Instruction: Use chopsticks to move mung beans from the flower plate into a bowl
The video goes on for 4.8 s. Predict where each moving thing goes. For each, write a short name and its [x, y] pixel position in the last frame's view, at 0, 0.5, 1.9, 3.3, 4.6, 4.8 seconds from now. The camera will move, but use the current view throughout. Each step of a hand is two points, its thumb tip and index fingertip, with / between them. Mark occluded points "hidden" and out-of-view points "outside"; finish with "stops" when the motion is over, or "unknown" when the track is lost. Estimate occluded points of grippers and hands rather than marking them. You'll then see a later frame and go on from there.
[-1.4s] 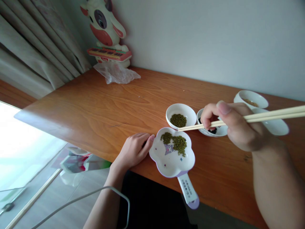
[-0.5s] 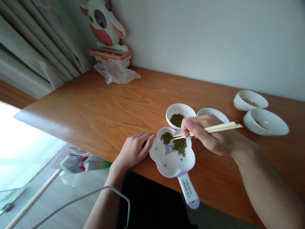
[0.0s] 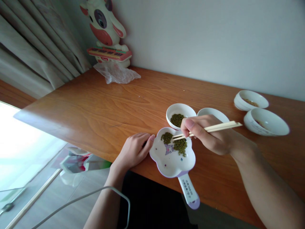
pair of wooden chopsticks: [203, 131] [202, 131] [201, 131] [224, 125] [200, 131] [207, 130]
right hand: [185, 125]/[190, 139] [184, 125]/[189, 139] [182, 125]/[188, 139] [205, 112]/[202, 133] [183, 126]/[189, 139] [189, 122]/[192, 138]

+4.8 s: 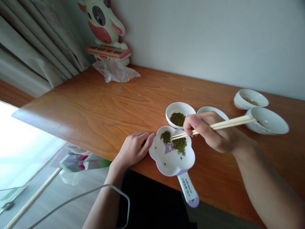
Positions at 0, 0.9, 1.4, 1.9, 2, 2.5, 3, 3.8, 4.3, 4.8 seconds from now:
pair of wooden chopsticks: [207, 128] [230, 121] [205, 133] [202, 133] [202, 133] [231, 119] [233, 114] [235, 117] [209, 140] [204, 141]
right hand: [190, 121]/[192, 137] [223, 102]/[212, 128] [186, 126]/[192, 141] [183, 127]/[191, 141] [183, 127]/[191, 141] [221, 102]/[211, 126] [223, 95]/[214, 120] [223, 100]/[213, 125] [184, 136]/[194, 150] [180, 138]/[192, 149]

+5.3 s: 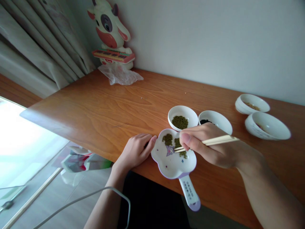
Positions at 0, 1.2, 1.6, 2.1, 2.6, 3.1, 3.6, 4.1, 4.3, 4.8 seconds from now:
pair of wooden chopsticks: [203, 144] [228, 125] [210, 137] [203, 141] [203, 142] [205, 141] [204, 143] stops
right hand: [181, 139]/[195, 151] [214, 111]/[208, 131] [189, 132]/[195, 147] [181, 137]/[192, 150] [181, 138]/[195, 149] [183, 135]/[193, 148] [180, 138]/[193, 150] stops

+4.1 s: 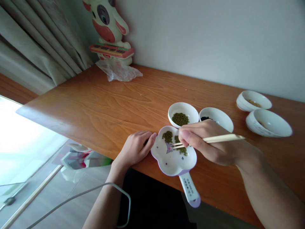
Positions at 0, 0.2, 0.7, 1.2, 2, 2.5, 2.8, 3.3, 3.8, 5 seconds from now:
pair of wooden chopsticks: [204, 141] [204, 141] [203, 141] [202, 141] [212, 138] [234, 117] [230, 124] [211, 136] [209, 136] [205, 134]
right hand: [181, 135]/[193, 147] [180, 134]/[193, 147] [181, 134]/[192, 147] [180, 135]/[188, 147] [189, 129]/[194, 145] [227, 100]/[216, 119] [219, 108]/[213, 129] [188, 131]/[197, 145] [186, 131]/[195, 144] [183, 127]/[193, 144]

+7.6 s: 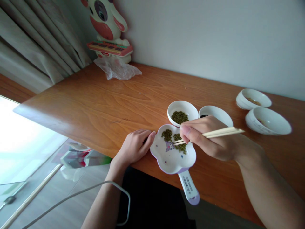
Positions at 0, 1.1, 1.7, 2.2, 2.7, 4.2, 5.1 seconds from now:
pair of wooden chopsticks: [205, 135] [224, 127] [204, 130] [203, 130] [203, 130] [231, 121] [206, 129]
right hand: [182, 130]/[193, 144] [204, 115]/[203, 134] [185, 122]/[190, 137] [184, 123]/[190, 137] [184, 124]/[191, 137] [219, 106]/[213, 127] [186, 121]/[192, 136]

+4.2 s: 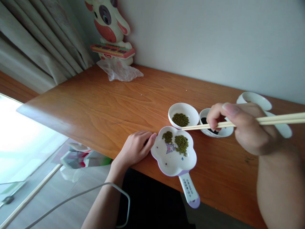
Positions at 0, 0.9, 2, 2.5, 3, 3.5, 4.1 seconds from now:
pair of wooden chopsticks: [234, 123] [209, 131] [241, 118] [251, 123] [211, 133] [209, 134] [208, 134]
right hand: [222, 108]/[216, 129] [189, 123]/[195, 138] [231, 100]/[221, 123] [225, 109]/[219, 133] [190, 127]/[200, 141] [189, 127]/[199, 141] [188, 129]/[198, 142]

